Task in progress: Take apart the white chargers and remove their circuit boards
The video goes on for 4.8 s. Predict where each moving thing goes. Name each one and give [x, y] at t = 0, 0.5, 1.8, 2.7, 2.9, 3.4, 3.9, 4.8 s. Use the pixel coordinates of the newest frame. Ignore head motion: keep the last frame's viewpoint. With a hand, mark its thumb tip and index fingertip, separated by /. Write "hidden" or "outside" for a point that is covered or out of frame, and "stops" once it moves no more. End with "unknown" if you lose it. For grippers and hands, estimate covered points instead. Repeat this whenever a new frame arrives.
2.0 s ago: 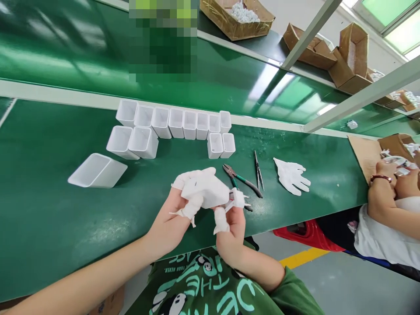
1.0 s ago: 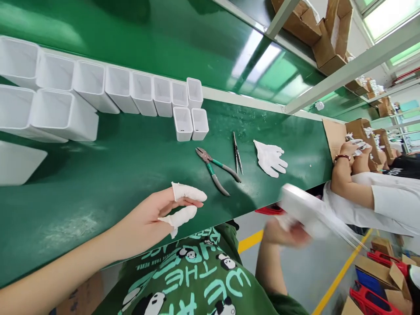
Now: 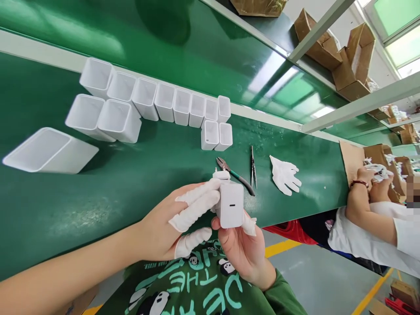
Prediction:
white charger with plug cap: [231, 205] [266, 110] [186, 60] stops
white charger shell: [210, 135] [210, 135] [210, 135] [209, 179] [213, 184] [216, 184] [215, 184] [214, 190]
circuit board with white plug cap: [365, 135] [365, 135] [365, 135] [365, 135] [365, 135] [303, 98] [271, 117] [316, 168]
left hand: [204, 226]/[217, 196] [202, 215]/[218, 193] [199, 168]/[209, 145] [203, 186]/[207, 167] [203, 191]/[212, 169] [201, 189]/[217, 170] [202, 190]/[219, 169] [209, 203]/[213, 172]
right hand: [239, 208]/[225, 204] [272, 112]/[263, 108] [260, 164]/[256, 160] [236, 170]/[233, 167] [274, 128]/[270, 125] [282, 101]/[286, 97] [268, 107]/[266, 107] [320, 188]/[303, 137]

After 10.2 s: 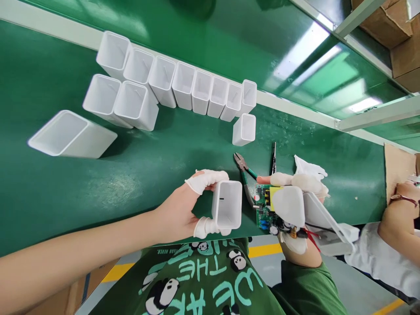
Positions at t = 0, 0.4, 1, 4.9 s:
white charger shell: [227, 205] [226, 207] [223, 207] [302, 216]
circuit board with white plug cap: hidden [259, 221] [251, 217] [315, 207]
left hand: [227, 221]/[231, 185] [221, 215]/[228, 181] [227, 221]/[230, 181] [211, 213]/[232, 203]

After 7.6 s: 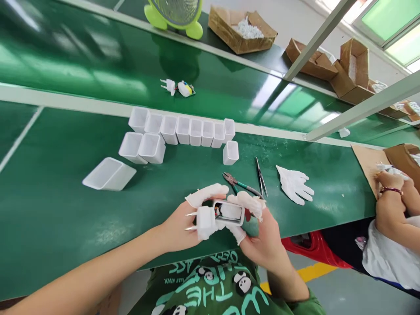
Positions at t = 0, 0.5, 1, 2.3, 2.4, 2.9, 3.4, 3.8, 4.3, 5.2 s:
white charger shell: [228, 213] [266, 110] [237, 74] stops
circuit board with white plug cap: [222, 214] [263, 102] [232, 55] stops
white charger shell: [169, 129] [169, 129] [169, 129] [214, 182] [214, 182] [215, 191] [224, 195] [224, 200] [225, 202] [225, 210]
circuit board with white plug cap: [344, 132] [344, 132] [344, 132] [344, 132] [344, 132] [344, 132] [344, 132] [322, 113] [311, 136] [253, 209]
green-handled cutting pliers: [240, 186] [240, 186] [240, 186] [240, 186] [239, 189] [298, 153] [296, 156] stops
left hand: [218, 212]/[217, 180] [193, 162]/[190, 144] [189, 157]/[186, 140] [209, 190]/[210, 160] [213, 192]/[210, 162] [203, 194]/[211, 169] [221, 207]/[229, 197] [221, 206]/[226, 190] [222, 211]/[227, 187] [226, 222]/[226, 190]
right hand: [237, 218]/[236, 196] [262, 113]/[271, 102] [282, 145]/[291, 132] [249, 192]/[250, 182] [246, 201]/[245, 188] [292, 170]/[292, 155] [294, 151]/[298, 143] [289, 123]/[292, 122] [277, 131]/[276, 130] [250, 237]/[247, 189]

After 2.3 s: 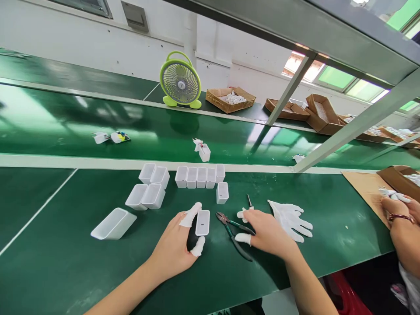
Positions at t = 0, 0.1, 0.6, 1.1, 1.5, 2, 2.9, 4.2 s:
white charger shell: [203, 223] [203, 223] [205, 233] [212, 237] [210, 243] [211, 245] [207, 252] [197, 250]
circuit board with white plug cap: [299, 159] [299, 159] [299, 159] [299, 159] [281, 158] [256, 184] [225, 248] [226, 255]
green-handled cutting pliers: [233, 233] [230, 229] [279, 187] [282, 188] stops
left hand: [199, 233]/[200, 202] [203, 234]/[200, 204] [193, 237]/[201, 210] [210, 251]/[217, 239] [209, 249]/[213, 231] [211, 255]/[213, 228] [213, 268]/[211, 231] [213, 275]/[210, 229]
right hand: [240, 231]/[240, 219] [238, 242]/[236, 227] [279, 204]/[277, 189] [281, 183]/[283, 176] [271, 160]/[274, 158] [259, 169]/[259, 168] [232, 283]/[229, 229] [225, 288]/[223, 236]

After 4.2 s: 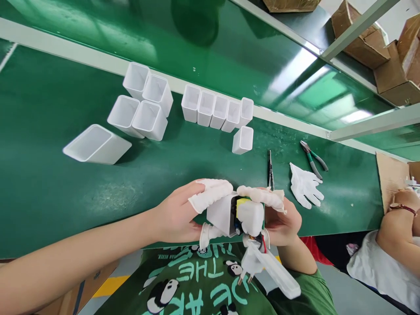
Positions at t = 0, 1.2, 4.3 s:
circuit board with white plug cap: [249, 219] [247, 217] [217, 211]
right hand: [237, 240]/[245, 195] [243, 239]/[251, 193] [218, 216]/[219, 210]

